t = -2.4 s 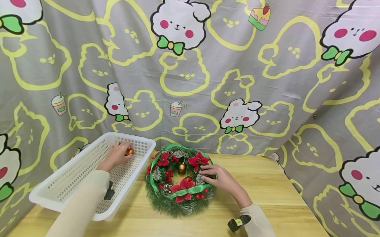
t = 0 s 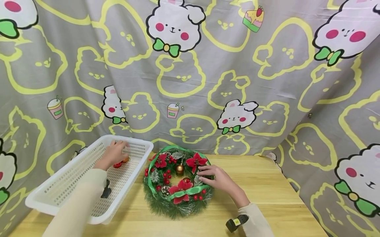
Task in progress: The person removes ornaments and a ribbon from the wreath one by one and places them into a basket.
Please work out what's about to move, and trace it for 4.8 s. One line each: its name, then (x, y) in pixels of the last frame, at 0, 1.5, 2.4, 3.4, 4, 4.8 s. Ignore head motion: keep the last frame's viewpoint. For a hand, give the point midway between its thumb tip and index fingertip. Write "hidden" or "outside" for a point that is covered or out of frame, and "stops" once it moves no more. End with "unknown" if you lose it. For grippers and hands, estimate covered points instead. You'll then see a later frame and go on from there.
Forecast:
gold ball ornament: (179, 170) (179, 170) (180, 168) (181, 166) (180, 158) (172, 147)
left hand: (128, 151) (188, 158) (183, 171) (182, 170) (181, 161) (174, 150)

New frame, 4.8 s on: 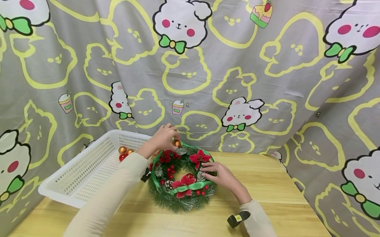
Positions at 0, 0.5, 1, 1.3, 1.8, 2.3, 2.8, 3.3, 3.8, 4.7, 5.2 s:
gold ball ornament: (176, 144) (167, 138) (151, 137) (144, 139) (130, 144) (116, 148) (115, 152) stops
left hand: (178, 146) (168, 140) (152, 139) (144, 141) (130, 146) (118, 151) (115, 155) stops

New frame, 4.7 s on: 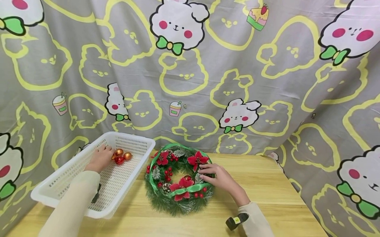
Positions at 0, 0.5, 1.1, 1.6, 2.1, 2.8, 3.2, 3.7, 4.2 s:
left hand: (112, 158) (112, 158) (117, 148) (141, 134) (172, 141) (192, 168) (191, 174) (189, 177) (189, 179)

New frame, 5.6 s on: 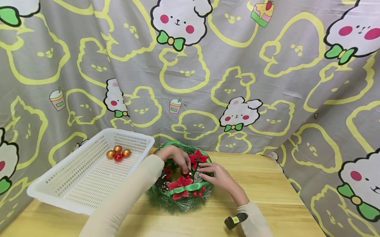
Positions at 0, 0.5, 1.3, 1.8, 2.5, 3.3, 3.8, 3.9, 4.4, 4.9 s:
gold ball ornament: (185, 172) (184, 168) (183, 165) (182, 163) (179, 160) (171, 148) (156, 141) (152, 139) (138, 133) (134, 136)
left hand: (185, 173) (188, 169) (187, 165) (186, 164) (182, 162) (174, 148) (158, 140) (154, 138) (140, 133) (136, 137)

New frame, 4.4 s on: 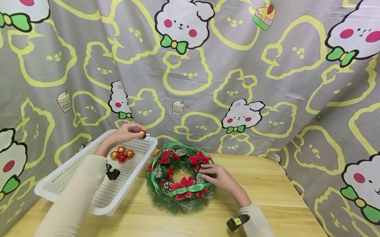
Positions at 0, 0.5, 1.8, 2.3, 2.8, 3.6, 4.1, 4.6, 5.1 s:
gold ball ornament: (142, 134) (137, 137) (132, 149) (131, 153) (131, 154) (129, 156) stops
left hand: (143, 134) (139, 138) (133, 151) (132, 156) (131, 157) (129, 158) (130, 157) stops

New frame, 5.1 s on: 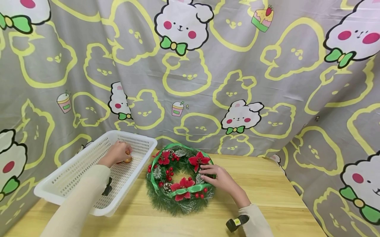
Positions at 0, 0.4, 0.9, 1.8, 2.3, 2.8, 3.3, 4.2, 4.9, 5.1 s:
green satin ribbon: (178, 145) (178, 145) (178, 145) (178, 145) (178, 145) (178, 145) (178, 146) (180, 139) (172, 130) (169, 128)
left hand: (129, 156) (129, 149) (140, 140) (176, 139) (187, 144) (186, 147) (186, 149) (186, 144) (178, 133) (174, 131)

